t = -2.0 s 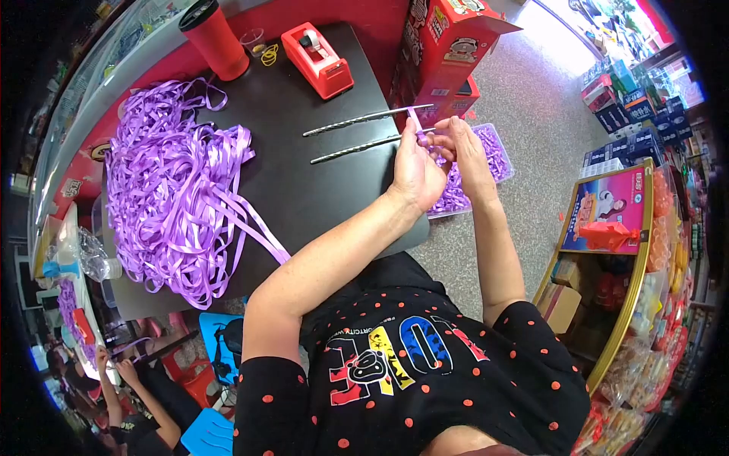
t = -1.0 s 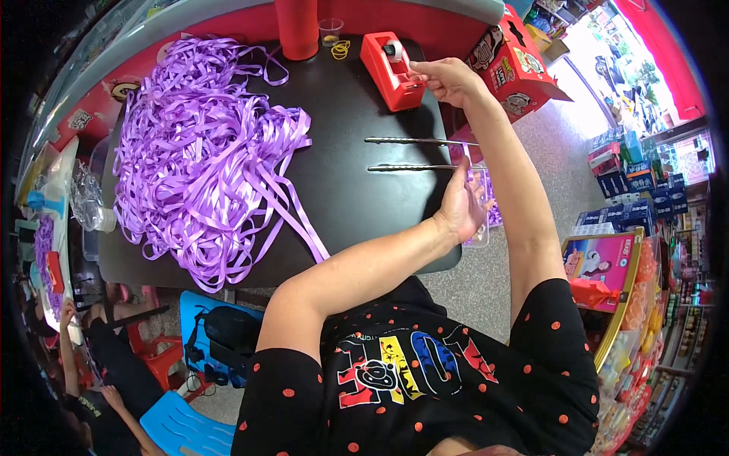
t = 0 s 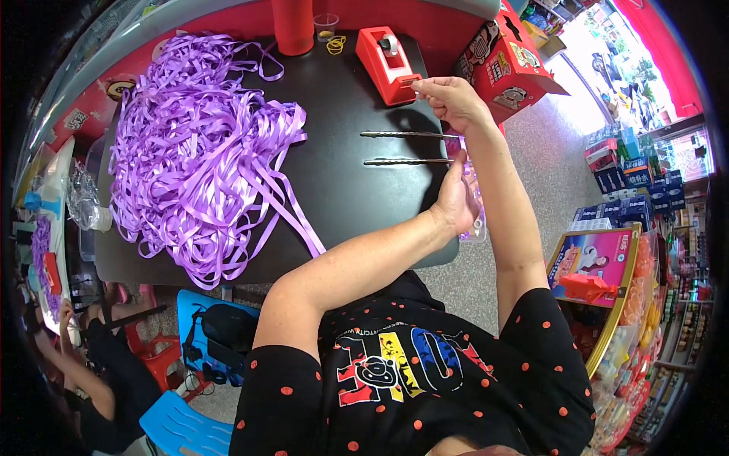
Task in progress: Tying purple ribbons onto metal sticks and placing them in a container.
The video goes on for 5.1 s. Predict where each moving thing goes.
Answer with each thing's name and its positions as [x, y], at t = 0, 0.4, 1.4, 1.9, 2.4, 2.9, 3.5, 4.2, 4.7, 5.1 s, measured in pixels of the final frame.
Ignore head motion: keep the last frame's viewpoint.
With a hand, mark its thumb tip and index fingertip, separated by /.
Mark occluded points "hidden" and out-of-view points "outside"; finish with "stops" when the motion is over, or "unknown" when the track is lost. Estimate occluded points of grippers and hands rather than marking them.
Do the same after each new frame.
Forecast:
left hand: [463, 148]/[485, 151] [465, 146]/[487, 150] [476, 175]/[471, 160] [478, 177]/[468, 162] [481, 177]/[472, 160] [481, 178]/[471, 160] [482, 185]/[471, 164] [477, 187]/[467, 165] stops
right hand: [415, 83]/[419, 93] [408, 81]/[413, 91] [488, 176]/[482, 182] [493, 183]/[484, 182] [484, 148]/[482, 153] [461, 147]/[462, 151] [463, 150]/[452, 148] [459, 154]/[445, 151] [465, 150]/[459, 153] [470, 150]/[466, 154]

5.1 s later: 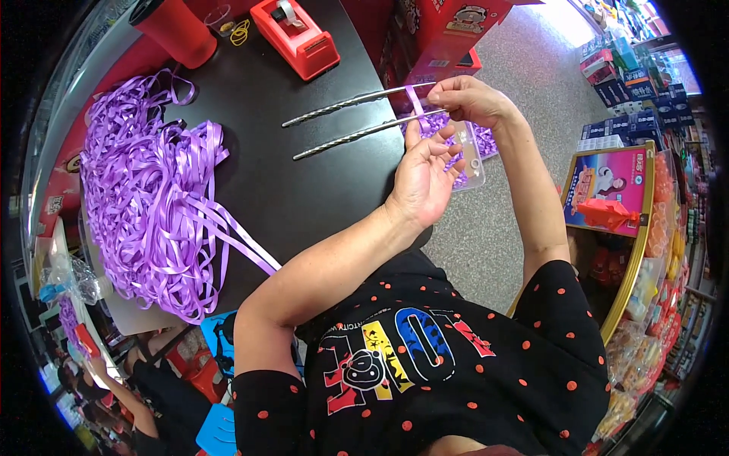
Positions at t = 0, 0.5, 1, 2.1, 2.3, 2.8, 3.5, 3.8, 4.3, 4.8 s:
purple ribbon: [416, 104] [417, 108] [414, 103] [440, 94] [466, 87] hidden hidden hidden hidden hidden
purple ribbon: [248, 244] [248, 244] [248, 244] [248, 244] [248, 244] [276, 244] [388, 214] [500, 151] [459, 94] [408, 96]
left hand: [443, 147]/[430, 113] [438, 145]/[430, 115] [439, 144]/[433, 114] [523, 227]/[537, 207] [528, 284]/[528, 265] [560, 321]/[559, 305] [351, 227]/[343, 177] [498, 143]/[499, 149] [459, 80]/[449, 72] [404, 74]/[399, 69]
right hand: [433, 96]/[429, 101] [403, 110]/[395, 114] [433, 93]/[430, 90] [424, 88]/[418, 84] [462, 86]/[464, 84] [225, 203]/[231, 188] [407, 188]/[406, 163] [519, 144]/[513, 125] [466, 94]/[457, 95] [413, 96]/[404, 98]

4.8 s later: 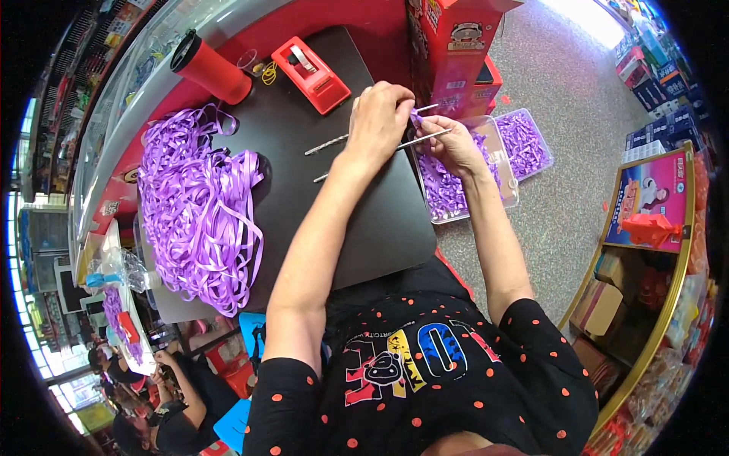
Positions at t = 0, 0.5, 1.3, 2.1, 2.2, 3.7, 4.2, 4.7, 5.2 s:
purple ribbon: [417, 121] [417, 124] [427, 150] [422, 162] [422, 162] [470, 136] [402, 81] [434, 127] [441, 163]
left hand: [409, 101]/[406, 96] [413, 112]/[410, 110] [414, 113]/[411, 112] [411, 115]/[408, 112] [410, 115]/[406, 112] [419, 108]/[416, 107] [407, 122]/[411, 112] stops
right hand: [424, 121]/[418, 123] [425, 124]/[419, 113] [434, 161]/[433, 156] [434, 194]/[433, 189] [432, 197]/[431, 191] [657, 164]/[583, 56] outside [411, 86]/[404, 87] [485, 217]/[476, 198]

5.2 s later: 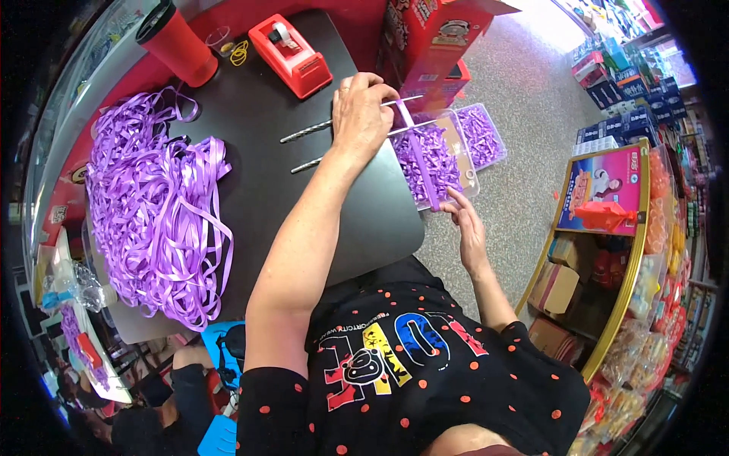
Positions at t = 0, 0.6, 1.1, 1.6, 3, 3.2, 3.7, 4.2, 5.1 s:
purple ribbon: [418, 154] [430, 145] [401, 92] [407, 116] [412, 115] [412, 113] [415, 110] [415, 108] [410, 116]
left hand: [383, 108]/[393, 98] [385, 110]/[395, 99] [358, 86]/[364, 62] [349, 77]/[359, 59] [409, 124]/[427, 122] [411, 122]/[430, 119] [413, 120]/[431, 117] [415, 120]/[431, 115] [431, 133]/[426, 126]
right hand: [462, 207]/[449, 188] [522, 194]/[490, 164] [427, 29]/[400, 23] [432, 122]/[419, 107] [328, 26]/[328, 36] [314, 36]/[320, 47] [312, 32]/[322, 37] [326, 62]/[335, 67] [447, 140]/[446, 140]

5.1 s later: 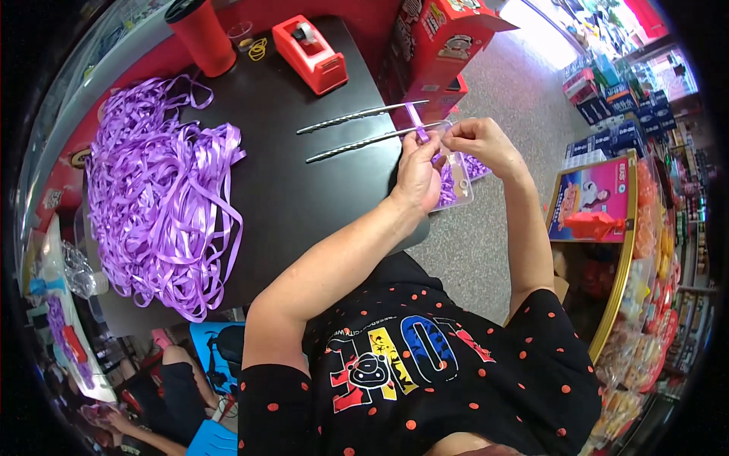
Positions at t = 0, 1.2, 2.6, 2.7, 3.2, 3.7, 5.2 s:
left hand: [435, 135]/[430, 129] [444, 150]/[427, 128] [447, 162]/[426, 133] stops
right hand: [449, 142]/[447, 143] [448, 118]/[445, 121] [417, 121]/[406, 126] [415, 122]/[402, 127] [414, 119]/[406, 125] [428, 114]/[418, 117] [435, 106]/[432, 102]

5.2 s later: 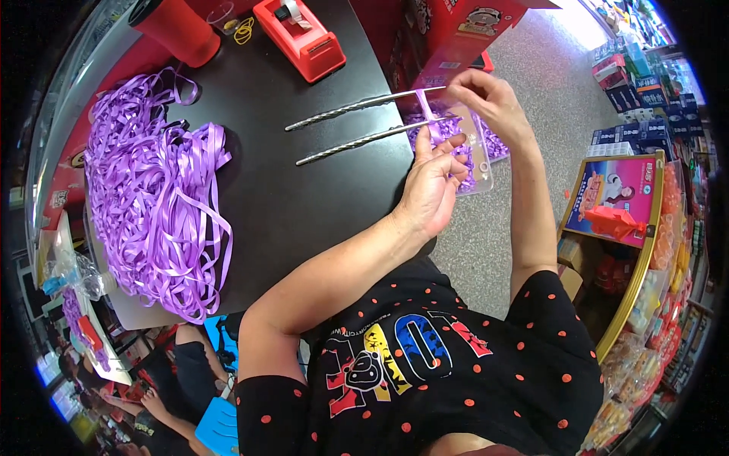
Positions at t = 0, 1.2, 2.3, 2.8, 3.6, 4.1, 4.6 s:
purple ribbon: [426, 108] [428, 105] [486, 96] hidden hidden hidden hidden
left hand: [460, 165]/[442, 121] [462, 165]/[446, 117] [301, 309]/[288, 299] [308, 319]/[302, 309] [337, 301]/[343, 301] [324, 290]/[331, 288] [294, 297]/[301, 291]
right hand: [453, 92]/[450, 86] [440, 123]/[435, 104] [470, 76]/[467, 74] [432, 197]/[430, 195] [434, 197]/[426, 199] [439, 199]/[430, 204] [502, 152]/[497, 149]

